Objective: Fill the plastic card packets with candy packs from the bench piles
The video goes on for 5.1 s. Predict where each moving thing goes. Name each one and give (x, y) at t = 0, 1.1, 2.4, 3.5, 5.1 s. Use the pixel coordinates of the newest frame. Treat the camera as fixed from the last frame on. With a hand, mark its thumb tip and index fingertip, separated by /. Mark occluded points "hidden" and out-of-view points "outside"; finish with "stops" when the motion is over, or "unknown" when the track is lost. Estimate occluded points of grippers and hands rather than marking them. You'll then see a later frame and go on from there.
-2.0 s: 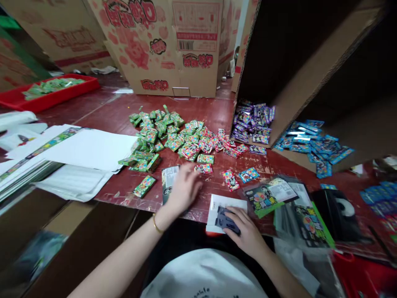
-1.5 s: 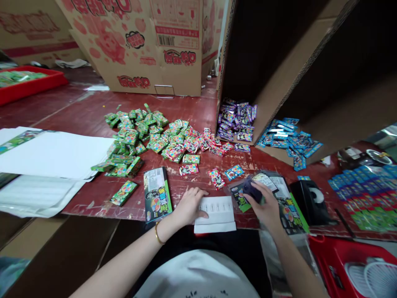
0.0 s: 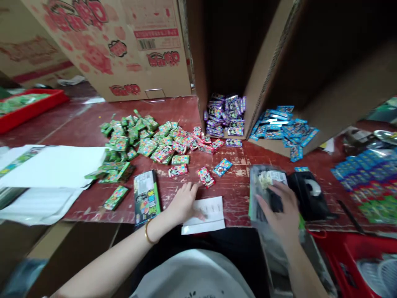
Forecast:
dark blue plastic scraper: (276, 201) (275, 203) (275, 203) (205, 214) (185, 228)
white label sheet: (203, 215) (198, 218) (210, 211) (210, 207) (207, 212)
left hand: (206, 213)/(206, 187) (177, 193)/(167, 209) (194, 200)/(195, 201) (200, 194)/(198, 197) (168, 196)/(145, 183)
right hand: (257, 198)/(263, 185) (211, 186)/(216, 198) (229, 198)/(230, 203) (209, 222)/(206, 214) (210, 201)/(228, 174)

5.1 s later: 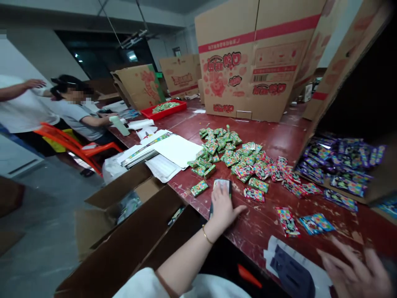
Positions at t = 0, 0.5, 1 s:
black and green card packet: (221, 195) (250, 216) (259, 245)
left hand: (248, 212)/(231, 187) (244, 234)/(235, 194) (285, 222)/(275, 205)
right hand: (317, 258)/(353, 242) (272, 210)/(299, 194) (302, 207)/(336, 192)

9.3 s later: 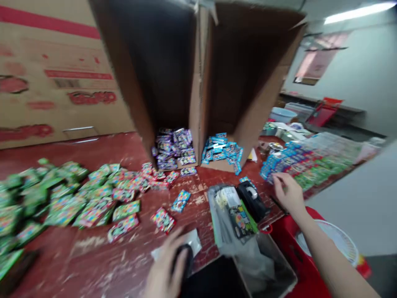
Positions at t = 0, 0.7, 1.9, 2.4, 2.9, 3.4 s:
left hand: (186, 255)/(188, 241) (230, 245)/(228, 216) unknown
right hand: (272, 180)/(267, 176) (223, 190)/(231, 188) unknown

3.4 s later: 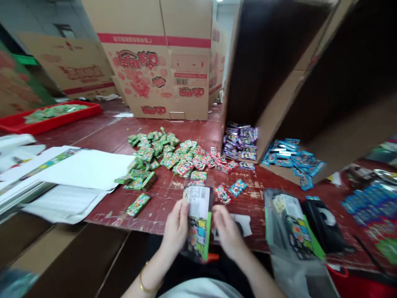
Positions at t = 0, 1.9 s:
black and green card packet: (197, 222) (189, 170)
open cardboard box of blue candy: (335, 95) (362, 93)
left hand: (186, 205)/(191, 203) (244, 175)/(248, 171)
right hand: (220, 213)/(214, 212) outside

